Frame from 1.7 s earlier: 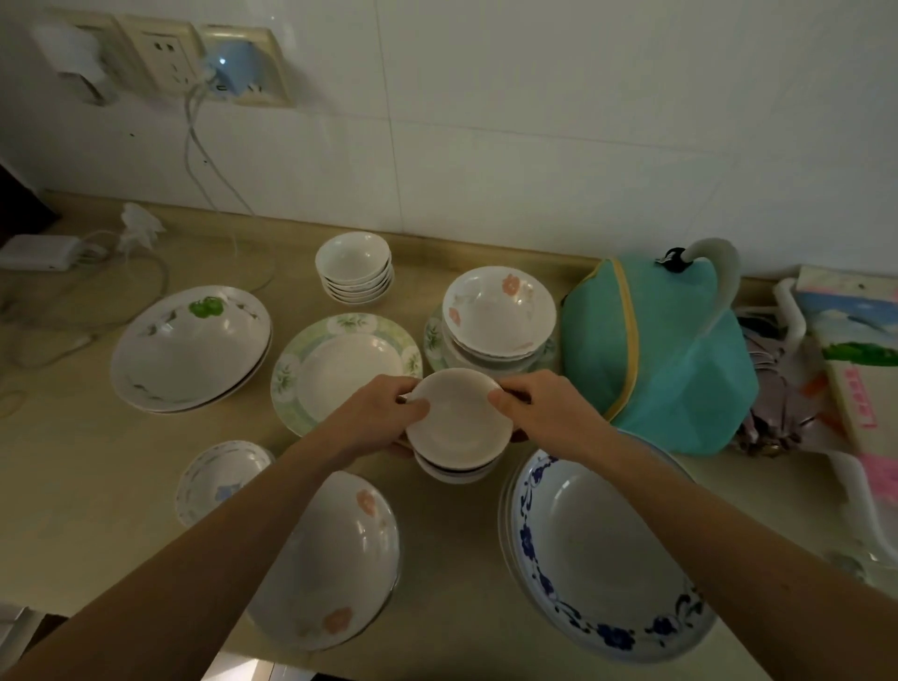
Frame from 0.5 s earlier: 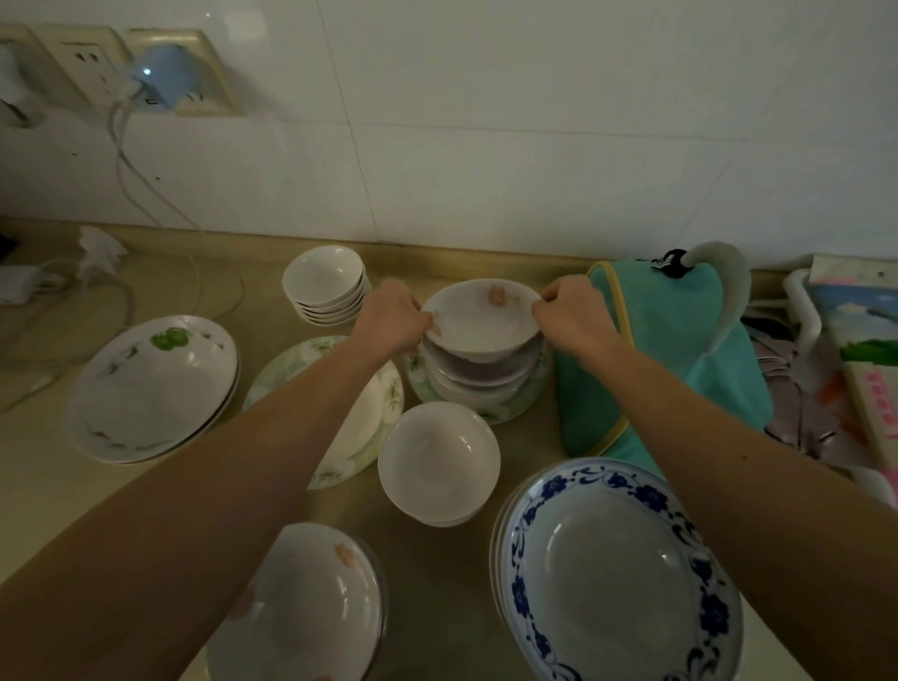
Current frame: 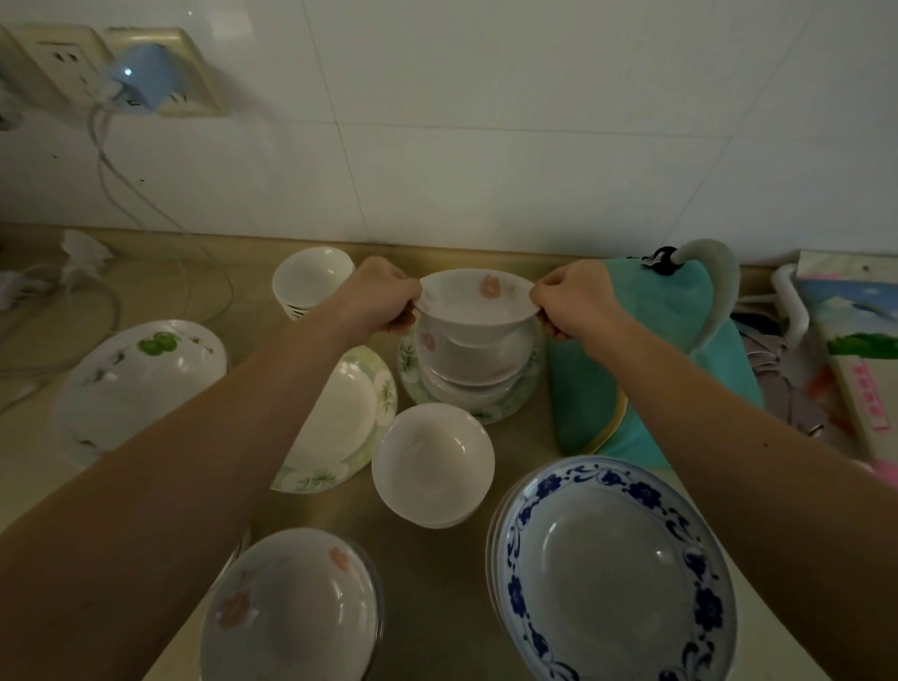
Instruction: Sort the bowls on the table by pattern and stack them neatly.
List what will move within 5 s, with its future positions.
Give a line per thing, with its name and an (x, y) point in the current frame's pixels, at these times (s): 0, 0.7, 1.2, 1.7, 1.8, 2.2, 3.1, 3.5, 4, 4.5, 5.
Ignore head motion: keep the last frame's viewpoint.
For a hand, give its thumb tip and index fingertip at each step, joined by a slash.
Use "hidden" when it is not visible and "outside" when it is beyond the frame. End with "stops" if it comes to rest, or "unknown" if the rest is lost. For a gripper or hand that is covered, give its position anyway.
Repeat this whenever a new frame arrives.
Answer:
pair of pink-flower bowls: (476, 309) (475, 332) (475, 326) (475, 290) (472, 293) (377, 336) (275, 627) (294, 626) (294, 621) (290, 615) (290, 615)
left hand: (410, 298)/(418, 307) (433, 345)/(412, 316) (419, 319)/(422, 340) (408, 284)/(412, 306) (408, 283)/(410, 308) (303, 328)/(312, 336) (211, 624)/(213, 585) (224, 635)/(229, 576) (232, 590)/(247, 620) (192, 509)/(206, 536) (457, 499)/(441, 536)
right hand: (546, 302)/(539, 313) (526, 310)/(532, 308) (535, 318)/(533, 337) (539, 292)/(534, 306) (541, 292)/(526, 304) (456, 317)/(435, 325) (341, 609)/(343, 612) (360, 620)/(374, 599) (360, 603)/(340, 601) (389, 587)/(390, 609) (697, 524)/(699, 502)

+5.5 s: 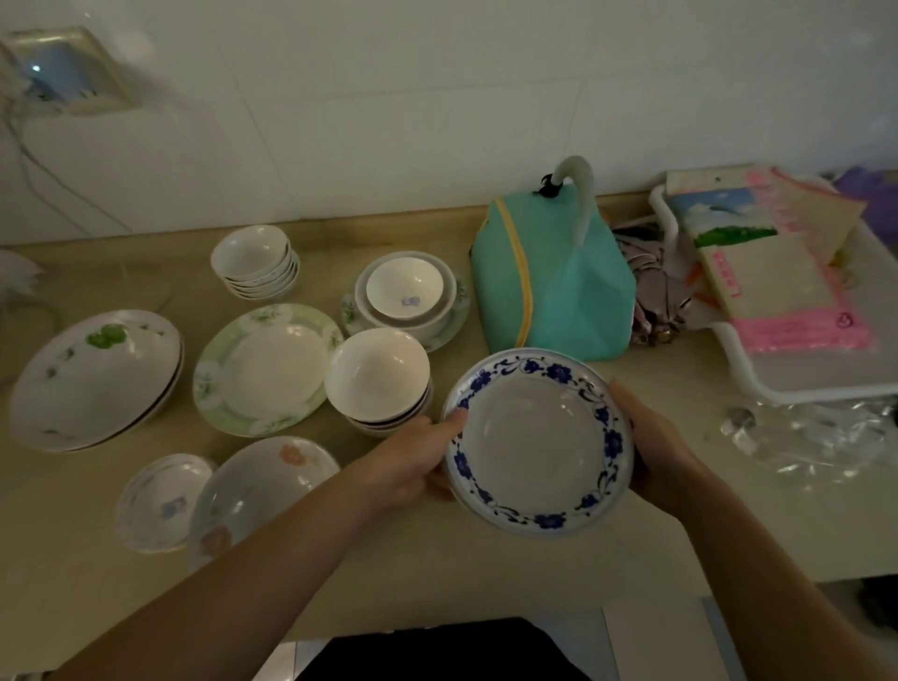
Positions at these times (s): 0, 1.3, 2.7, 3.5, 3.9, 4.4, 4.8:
stack of large blue-floral bowls: (537, 441) (75, 325) (65, 363) (73, 364) (63, 359) (56, 350) (56, 350)
left hand: (463, 410)/(472, 449) outside outside/(26, 364) outside/(43, 363) outside/(30, 365) outside outside/(31, 247)
right hand: (608, 379)/(576, 406) (209, 211)/(221, 286) (159, 307)/(179, 335) (164, 307)/(185, 333) (160, 306)/(175, 321) (155, 302)/(146, 319) (203, 240)/(195, 261)

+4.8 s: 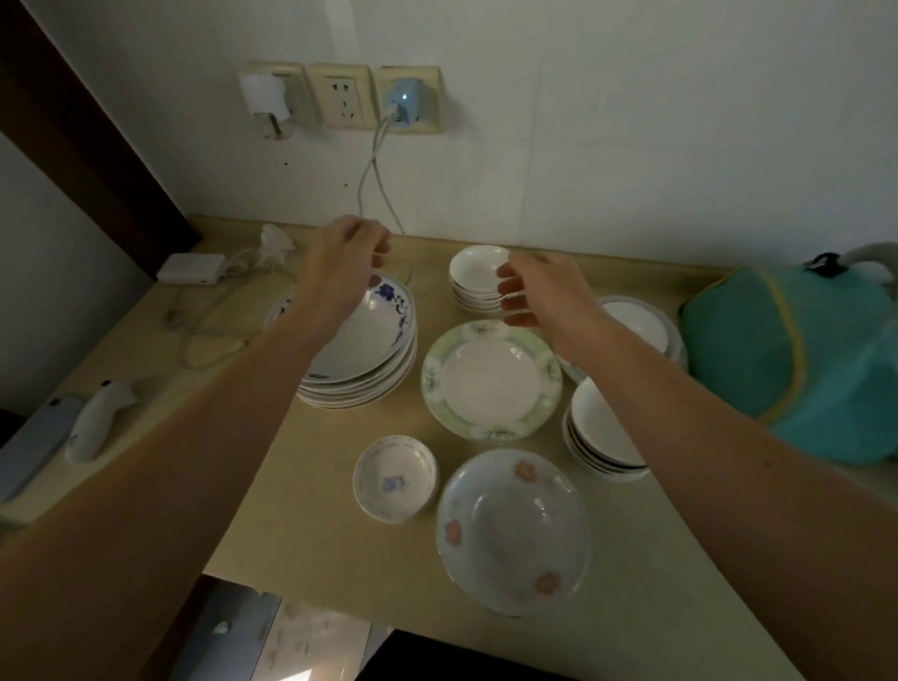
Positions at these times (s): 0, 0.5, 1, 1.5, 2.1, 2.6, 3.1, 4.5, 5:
small white bowl with blue motif: (637, 324) (637, 324) (626, 333) (632, 313) (537, 247) (479, 256) (480, 262) stops
pink-flower bowl: (645, 336) (645, 336) (645, 336) (645, 336) (645, 336) (620, 338) (618, 338) (521, 402) (504, 516)
left hand: (372, 226)/(389, 240) (561, 291)/(566, 296) (601, 318)/(594, 317) (602, 293)/(596, 302) (508, 262)/(510, 267) (464, 281)/(456, 277) (466, 279)/(456, 284) (454, 378)/(446, 424) (448, 494)/(422, 543)
right hand: (511, 258)/(497, 275) (719, 312)/(704, 326) (675, 322)/(669, 329) (679, 304)/(672, 313) (671, 289)/(660, 300) (673, 336)/(668, 346) (668, 351)/(654, 349) (594, 380)/(584, 395) (569, 491)/(558, 489)

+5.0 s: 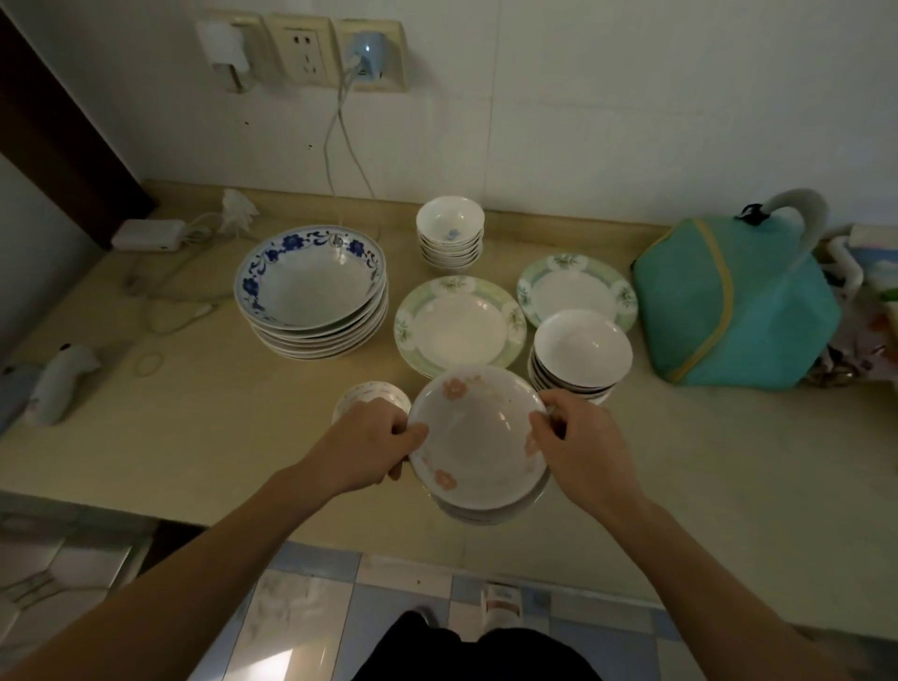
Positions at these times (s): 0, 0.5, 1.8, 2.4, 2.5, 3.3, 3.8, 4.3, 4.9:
stack of white rice bowls: (581, 355) (581, 355) (579, 357) (577, 354) (578, 355) (664, 380) (661, 389) stops
pink-flower bowl: (478, 437) (483, 447) (500, 444) (531, 440) stops
green-rimmed plate: (577, 292) (577, 292) (577, 292) (577, 292) (577, 292) (577, 292) (577, 292) (574, 300) (569, 275)
left hand: (427, 421)/(405, 464) (430, 433)/(412, 458) (449, 400)/(466, 407) (506, 370)/(505, 390) (525, 335)/(505, 354) (646, 330)/(641, 358) (602, 265)/(600, 283) (537, 250)/(527, 253) (526, 237)/(524, 231)
right hand: (536, 410)/(526, 409) (542, 424)/(534, 435) (599, 376)/(595, 363) (604, 370)/(592, 360) (603, 368)/(591, 359) (696, 395)/(675, 388) (717, 279)/(714, 287) (633, 285)/(628, 294) (627, 283)/(622, 283)

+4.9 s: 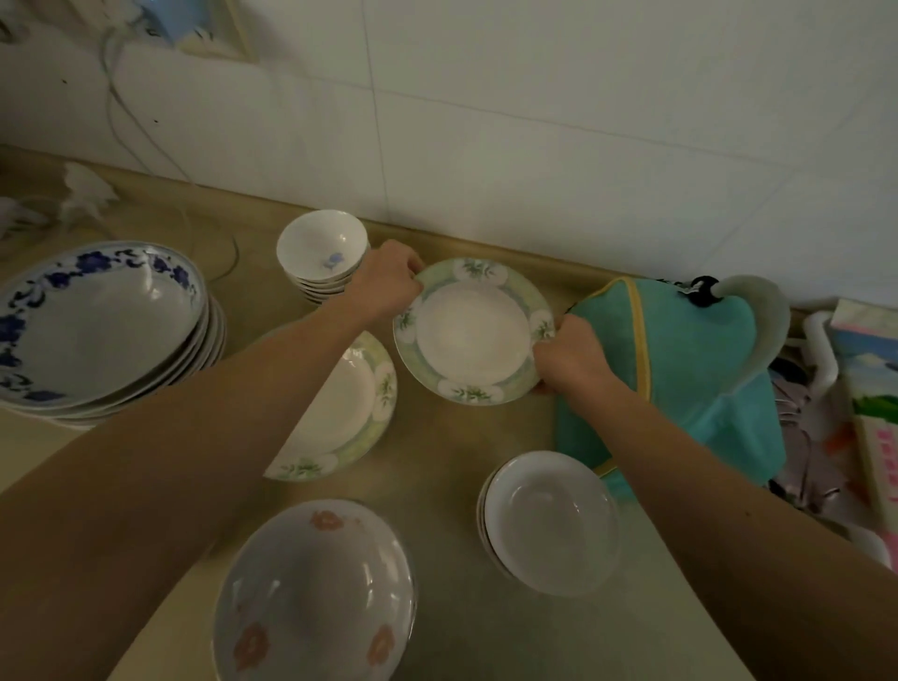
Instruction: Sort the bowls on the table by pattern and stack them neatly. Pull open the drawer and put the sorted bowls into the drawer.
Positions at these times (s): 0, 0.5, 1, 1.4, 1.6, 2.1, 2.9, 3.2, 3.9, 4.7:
green-rimmed plate: (473, 331) (352, 369) (310, 403) (323, 396) (324, 395) (321, 394) (384, 397) stops
left hand: (416, 282)/(420, 270) (255, 355)/(254, 356) (205, 421)/(221, 412) (224, 415)/(239, 399) (223, 414)/(230, 395) (233, 412)/(233, 412) (300, 403)/(316, 394) (249, 378)/(253, 381) outside outside
right hand: (537, 355)/(534, 352) (428, 348)/(423, 349) (366, 358)/(370, 359) (379, 347)/(380, 340) (378, 348)/(378, 340) (381, 370)/(387, 384) (450, 385)/(456, 397) (465, 341)/(468, 356) outside outside

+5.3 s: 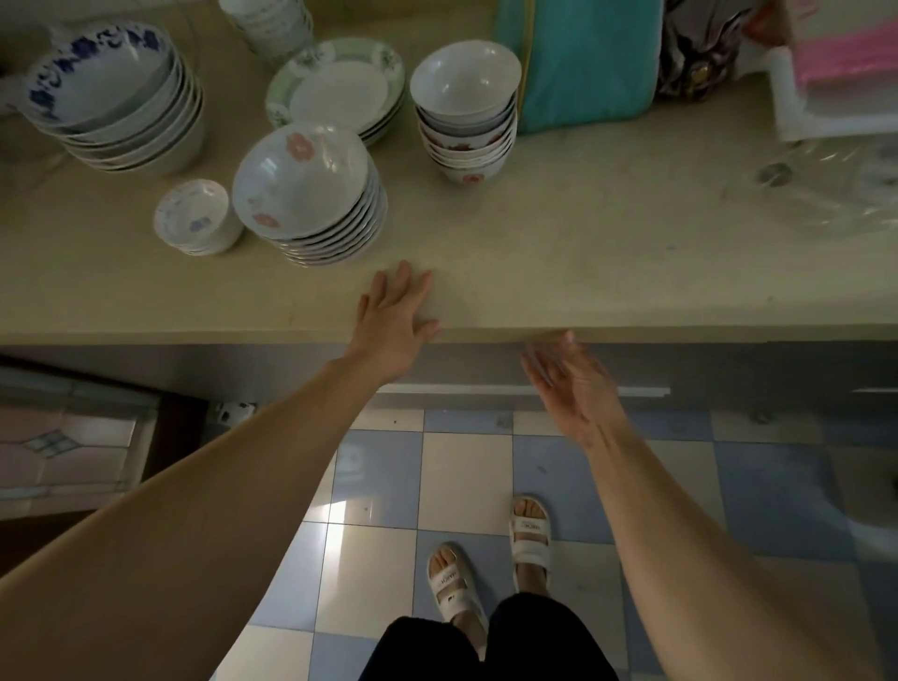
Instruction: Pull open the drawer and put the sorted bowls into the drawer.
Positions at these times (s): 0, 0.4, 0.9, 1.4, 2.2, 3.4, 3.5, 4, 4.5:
stack of white rice bowls: (466, 105) (466, 105) (466, 105) (466, 105) (466, 105) (468, 107) (468, 110) (476, 118) (432, 254)
drawer with wire dish rack: (484, 382) (494, 356) (489, 409) (491, 442) (492, 459) (487, 494) stops
left hand: (435, 319)/(425, 269) (436, 319)/(428, 271) (351, 446)/(351, 423) (350, 518)/(348, 491) (351, 555)/(344, 553) (431, 69)/(424, 102) (431, 78)/(432, 108) (442, 98)/(452, 114) (367, 219)/(401, 207)
right hand: (561, 336)/(551, 335) (558, 358)/(550, 364) (558, 442)/(550, 441) (566, 519)/(553, 519) (568, 575)/(558, 570) (509, 71)/(517, 101) (502, 70)/(504, 104) (509, 87)/(504, 104) (497, 208)/(442, 217)

